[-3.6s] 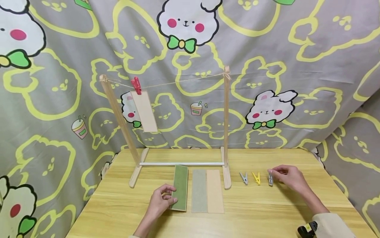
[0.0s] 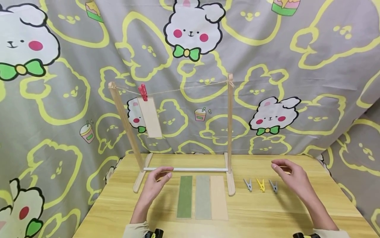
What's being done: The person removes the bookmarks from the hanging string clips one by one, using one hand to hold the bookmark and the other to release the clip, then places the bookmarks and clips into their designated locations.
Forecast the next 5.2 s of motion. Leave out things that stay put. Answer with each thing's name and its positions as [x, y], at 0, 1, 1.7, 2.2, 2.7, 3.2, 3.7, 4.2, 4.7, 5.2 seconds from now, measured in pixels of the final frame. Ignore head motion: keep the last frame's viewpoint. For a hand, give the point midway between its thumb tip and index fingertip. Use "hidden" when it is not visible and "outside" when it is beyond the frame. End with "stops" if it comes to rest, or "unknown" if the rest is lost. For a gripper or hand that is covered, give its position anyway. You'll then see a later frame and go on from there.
left hand: [172, 173] [160, 165] [147, 156] [143, 150] [141, 143] [141, 138] [142, 134] [144, 130] [146, 130] [146, 133]
right hand: [275, 164] [258, 157] [243, 146] [230, 141] [216, 132] [204, 123] [193, 113] [179, 106] [163, 99] [153, 94]

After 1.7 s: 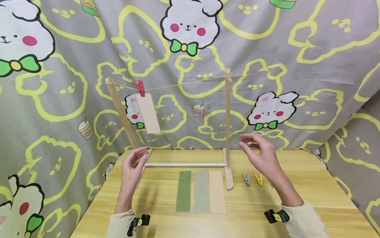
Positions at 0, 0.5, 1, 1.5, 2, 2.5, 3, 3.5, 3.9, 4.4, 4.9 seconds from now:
left hand: [145, 153] [141, 146] [140, 139] [139, 135] [140, 130] [142, 127] [144, 126] [144, 130] [142, 132] [139, 133] [137, 133]
right hand: [241, 142] [228, 137] [213, 127] [202, 119] [190, 108] [177, 102] [160, 95] [150, 90] [144, 86] [139, 86] [134, 85]

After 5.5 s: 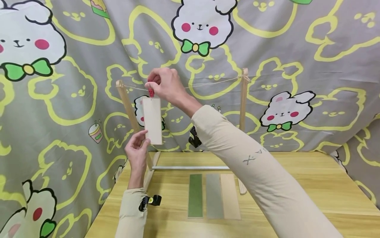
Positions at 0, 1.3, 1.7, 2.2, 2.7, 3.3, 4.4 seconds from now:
cream white bookmark: [153, 121] [154, 130] [156, 135] [157, 138] [159, 143] [163, 149] [174, 154]
red clothespin: [151, 89] [155, 81] [164, 88] [172, 95] [177, 107] [191, 122] [221, 149]
left hand: [146, 136] [149, 146] [151, 151] [153, 155] [154, 160] [159, 166] [169, 170]
right hand: [146, 83] [151, 76] [161, 83] [170, 91] [177, 104] [192, 120] [225, 150]

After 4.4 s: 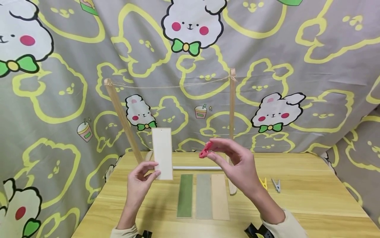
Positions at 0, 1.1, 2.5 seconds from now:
cream white bookmark: [163, 153] [165, 154] [173, 160]
red clothespin: [206, 149] [233, 160] [258, 157]
left hand: [158, 170] [161, 170] [168, 175]
right hand: [210, 150] [240, 161] [264, 157]

